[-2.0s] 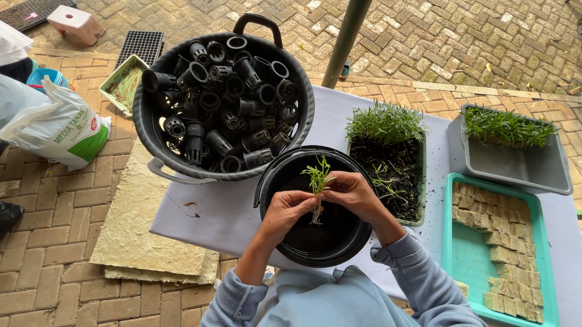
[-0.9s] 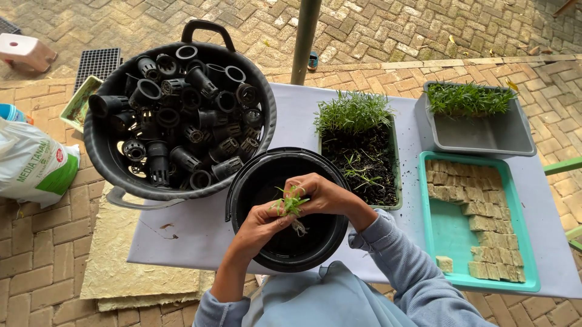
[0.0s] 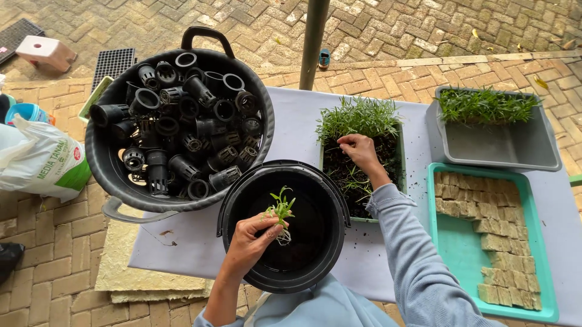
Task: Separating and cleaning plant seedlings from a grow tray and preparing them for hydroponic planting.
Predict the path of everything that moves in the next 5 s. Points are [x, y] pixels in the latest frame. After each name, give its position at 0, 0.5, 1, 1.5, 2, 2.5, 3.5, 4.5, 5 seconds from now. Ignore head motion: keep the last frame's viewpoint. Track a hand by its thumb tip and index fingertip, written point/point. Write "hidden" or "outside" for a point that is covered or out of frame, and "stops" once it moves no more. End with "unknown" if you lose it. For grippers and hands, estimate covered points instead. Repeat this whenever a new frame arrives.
bunch of green seedlings: [282, 213] [275, 211] [274, 210] [277, 211] [275, 210] [269, 209] [250, 202] [265, 211] [263, 210]
single green seedling: hidden hidden [359, 136] [356, 155] [359, 152] [364, 158] hidden [267, 215] hidden
left hand: [282, 227]/[286, 225] [277, 224]/[281, 218] [276, 225]/[280, 220] [276, 226]/[281, 221] [275, 225]/[281, 222] [270, 223]/[276, 219] [255, 215]/[261, 210] [265, 222]/[274, 217] [266, 222]/[273, 215]
right hand: [341, 145]/[339, 141] [331, 135]/[332, 133] [359, 129]/[358, 126] [360, 152]/[359, 149] [363, 150]/[366, 146] [370, 158]/[367, 148] [290, 222]/[287, 217] [269, 215]/[262, 207] [264, 210]/[262, 198]

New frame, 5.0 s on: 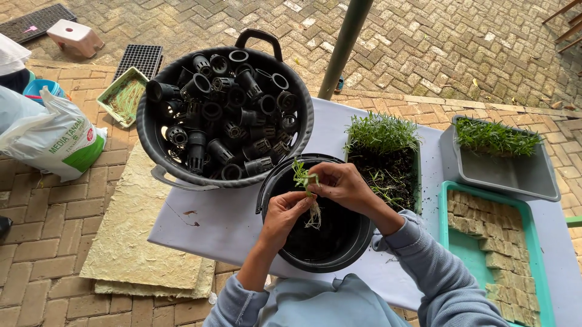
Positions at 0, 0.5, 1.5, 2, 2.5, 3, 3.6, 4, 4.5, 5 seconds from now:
bunch of green seedlings: [308, 188] [315, 189] [339, 188] [311, 190] [361, 186] [350, 177] [331, 182] [299, 178] [295, 177] [303, 182]
beige rockwool cube: hidden hidden hidden hidden hidden hidden [440, 198] [443, 207] [443, 218] [450, 256]
left hand: [310, 199]/[315, 195] [320, 203]/[321, 202] [301, 243]/[302, 240] [303, 228]/[292, 219] [357, 204]/[359, 203] [349, 196]/[350, 190] [332, 195]/[334, 187] [302, 191]/[302, 183] [302, 190]/[302, 180] [309, 195]/[309, 186]
right hand: [311, 188]/[310, 177] [318, 198]/[313, 192] [342, 192]/[343, 182] [320, 193]/[319, 187] [361, 195]/[360, 187] [411, 207]/[409, 199] [438, 206]/[442, 189] [437, 216]/[440, 208] [444, 218]/[451, 211] [458, 242]/[458, 244]

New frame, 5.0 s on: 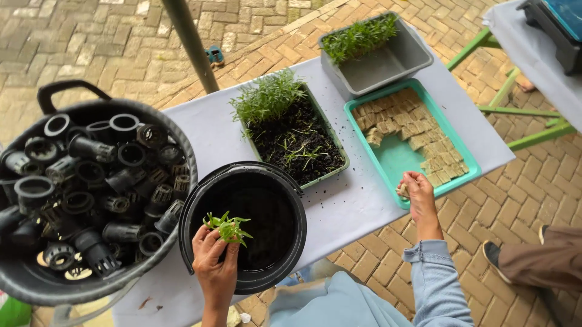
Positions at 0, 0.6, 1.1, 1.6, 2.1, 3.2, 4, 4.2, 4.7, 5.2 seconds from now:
bunch of green seedlings: [226, 229] [265, 242] [351, 228] [329, 257] [292, 287] [285, 258] [390, 220] [427, 212] [484, 205] [472, 200]
beige rockwool cube: [404, 189] [447, 210] [488, 206] [406, 205] [325, 205] [304, 184] [396, 226] [440, 230] [484, 230] hidden
teal tray of rockwool cubes: [411, 141] [417, 155] [468, 148] [487, 150] stops
green tray of soil and seedlings: [292, 133] [292, 133] [292, 133] [292, 133] [306, 153] [280, 129] [304, 144] stops
left hand: [239, 237]/[235, 228] [276, 242]/[273, 233] [361, 234]/[358, 227] [342, 258]/[337, 252] [305, 284]/[298, 277] [297, 259]/[295, 254] [391, 227]/[393, 220] [428, 219]/[432, 212] [491, 216]/[491, 208] [484, 210]/[479, 205]
right hand: [404, 174]/[405, 174] [443, 188]/[446, 195] [486, 187]/[486, 195] [432, 163]/[428, 166] [319, 188]/[317, 195] [296, 167]/[294, 175] [383, 218]/[380, 219] [434, 242]/[424, 231] [477, 238]/[473, 234] [480, 246]/[468, 237]

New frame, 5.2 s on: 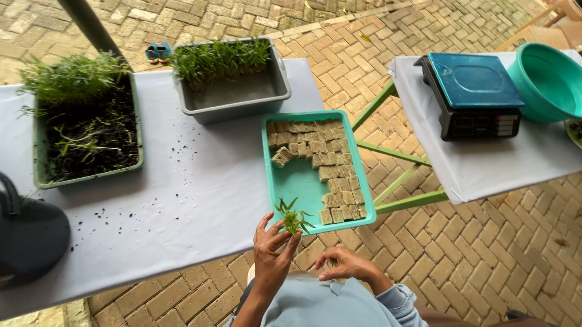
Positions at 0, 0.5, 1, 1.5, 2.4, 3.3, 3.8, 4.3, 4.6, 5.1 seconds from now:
bunch of green seedlings: [292, 220] [267, 217] [255, 216] [327, 204] [400, 143] [503, 113] [552, 112] outside [567, 229] [365, 237]
beige rockwool cube: hidden hidden hidden [368, 231] [532, 159] [570, 108] outside [578, 66] [521, 76] [406, 79]
round teal basin: [550, 83] [550, 83] [550, 83] [550, 83] [550, 83] [565, 115] outside outside outside [489, 202]
left hand: [299, 234]/[300, 228] [278, 234]/[278, 227] [266, 232]/[266, 227] [335, 219]/[334, 213] [413, 159]/[413, 154] [510, 123]/[498, 125] [563, 126]/[547, 127] outside outside/[568, 241] [382, 252]/[373, 248]
right hand: [321, 280]/[319, 268] [302, 287]/[303, 279] [288, 267]/[294, 261] [359, 244]/[356, 230] [529, 163]/[525, 152] [564, 109]/[562, 105] outside [573, 72]/[570, 68] [521, 83]/[511, 78] [404, 85]/[394, 77]

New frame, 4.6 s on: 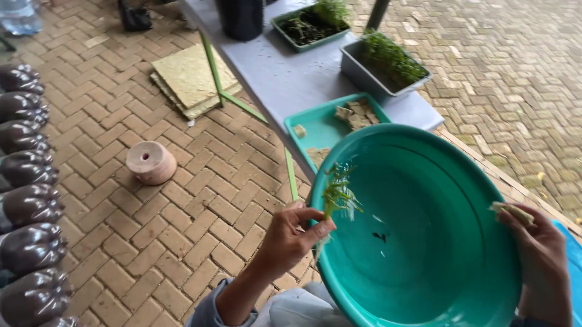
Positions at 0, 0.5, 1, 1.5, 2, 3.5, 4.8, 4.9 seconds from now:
bunch of green seedlings: [334, 200] [269, 104] [262, 47] [262, 59] [279, 40] [273, 43] [270, 33] [270, 33]
beige rockwool cube: [514, 213] [405, 112] [354, 73] [332, 85] hidden [272, 46] stops
round teal basin: [415, 233] [308, 98] [265, 26] outside outside stops
left hand: [333, 228]/[331, 229] [264, 117]/[266, 120] [256, 57]/[258, 61] [251, 64]/[253, 70] [266, 46]/[268, 49] [265, 47]/[269, 49] [262, 37]/[266, 38] [262, 37]/[266, 39]
right hand: [505, 216]/[505, 209] [399, 113]/[401, 107] [349, 70]/[355, 69] [330, 85]/[337, 81] [302, 127]/[308, 123] [269, 46]/[275, 45] [272, 51]/[275, 50] [273, 50]/[275, 49]

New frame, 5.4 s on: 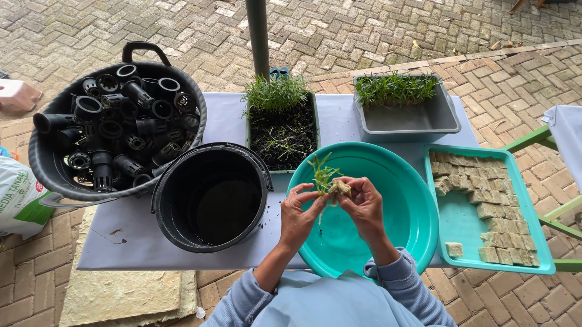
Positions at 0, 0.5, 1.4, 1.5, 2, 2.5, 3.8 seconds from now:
bunch of green seedlings: [321, 181] [323, 183] [324, 179] [323, 179] [338, 178] [340, 182] [318, 174]
left hand: [327, 199]/[326, 193] [329, 200]/[332, 195] [328, 192]/[331, 188] [331, 193]/[334, 188] [333, 194]/[342, 195] [335, 197]/[340, 191] [330, 194]/[326, 183]
right hand: [341, 194]/[346, 186] [336, 202]/[333, 192] [340, 202]/[338, 199] [342, 201]/[340, 197] [344, 201]/[347, 193] [344, 205]/[345, 187] [341, 192]/[338, 173]

